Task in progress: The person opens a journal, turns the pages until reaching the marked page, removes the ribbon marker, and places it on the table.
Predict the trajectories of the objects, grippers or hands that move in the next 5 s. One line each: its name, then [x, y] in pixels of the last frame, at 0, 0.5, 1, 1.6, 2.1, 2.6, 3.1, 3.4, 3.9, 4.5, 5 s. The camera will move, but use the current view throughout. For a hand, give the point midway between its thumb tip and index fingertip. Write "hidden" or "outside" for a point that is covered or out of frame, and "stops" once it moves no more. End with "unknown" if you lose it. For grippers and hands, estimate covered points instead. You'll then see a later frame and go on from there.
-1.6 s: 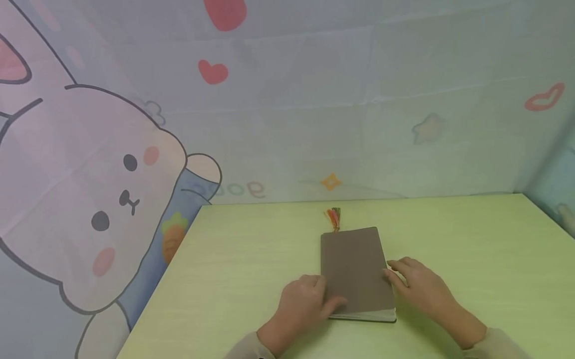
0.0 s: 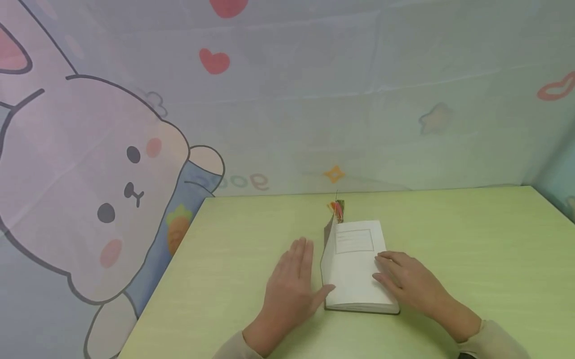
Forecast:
brown journal: [356, 266] [342, 263] [334, 263] [330, 265] [331, 266] [330, 266] [330, 265] [329, 266] [331, 262] [333, 253] [334, 253]
left hand: [317, 258] [295, 259] [290, 267] [287, 275] [288, 278] [289, 279] [288, 279] [288, 278] [283, 276] [275, 267] [287, 266]
right hand: [368, 260] [369, 267] [370, 273] [373, 281] [373, 281] [370, 275] [366, 262] [359, 254] [336, 250] [318, 281] [318, 295]

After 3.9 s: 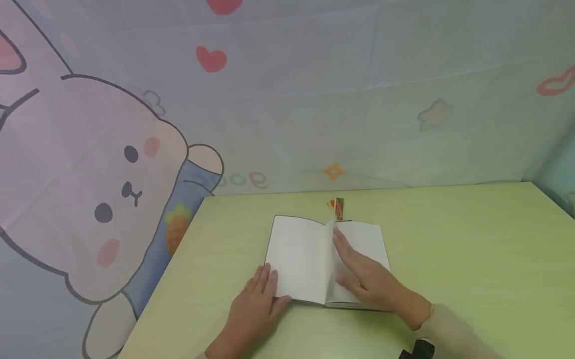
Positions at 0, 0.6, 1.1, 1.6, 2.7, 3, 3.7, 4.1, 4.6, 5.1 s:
left hand: [280, 277] [271, 268] [284, 267] [287, 272] unknown
right hand: [332, 252] [314, 283] [314, 297] [319, 297] [357, 268] [362, 268] [357, 262] [353, 255] [334, 258] [317, 262]

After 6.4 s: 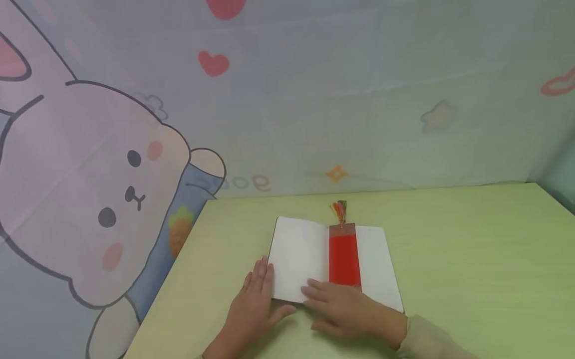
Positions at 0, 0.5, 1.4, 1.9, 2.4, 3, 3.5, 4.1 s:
red bookmark with orange tassel: [344, 264] [344, 264] [344, 264] [344, 264] [344, 264] [343, 260] [345, 259] [354, 270]
left hand: [281, 279] [288, 287] [290, 290] stops
right hand: [304, 306] [306, 311] [326, 279] [351, 249] [357, 240] [353, 246] [350, 245] [361, 242]

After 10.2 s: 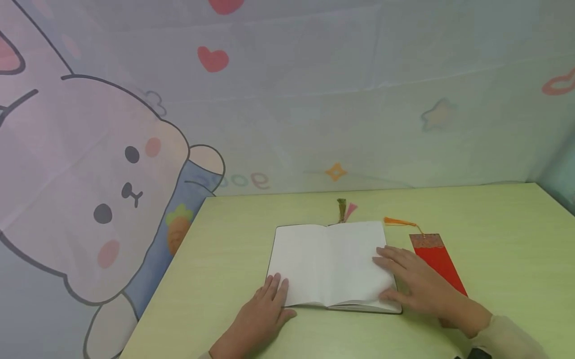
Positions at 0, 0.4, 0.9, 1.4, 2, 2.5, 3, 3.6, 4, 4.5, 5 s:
left hand: [289, 288] [288, 287] [286, 287] [284, 287] [275, 282] [263, 269] unknown
right hand: [369, 271] [368, 264] [363, 258] [349, 254] [324, 257] [310, 266] [302, 278] [302, 291] [304, 296] [325, 288] [354, 277]

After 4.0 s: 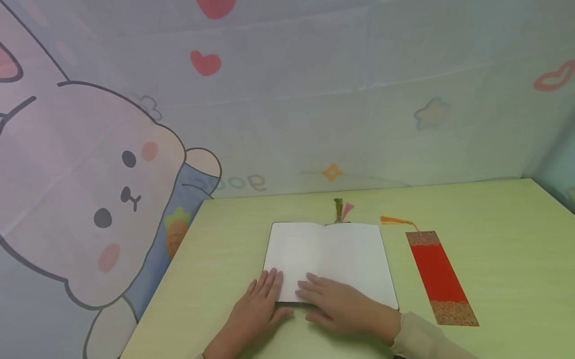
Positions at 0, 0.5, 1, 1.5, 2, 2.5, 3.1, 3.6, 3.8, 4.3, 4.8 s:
right hand: [300, 297] [320, 288] [349, 277] [369, 277] [371, 276] [371, 274] [369, 266] [363, 259] [359, 258] [346, 256] [330, 254]

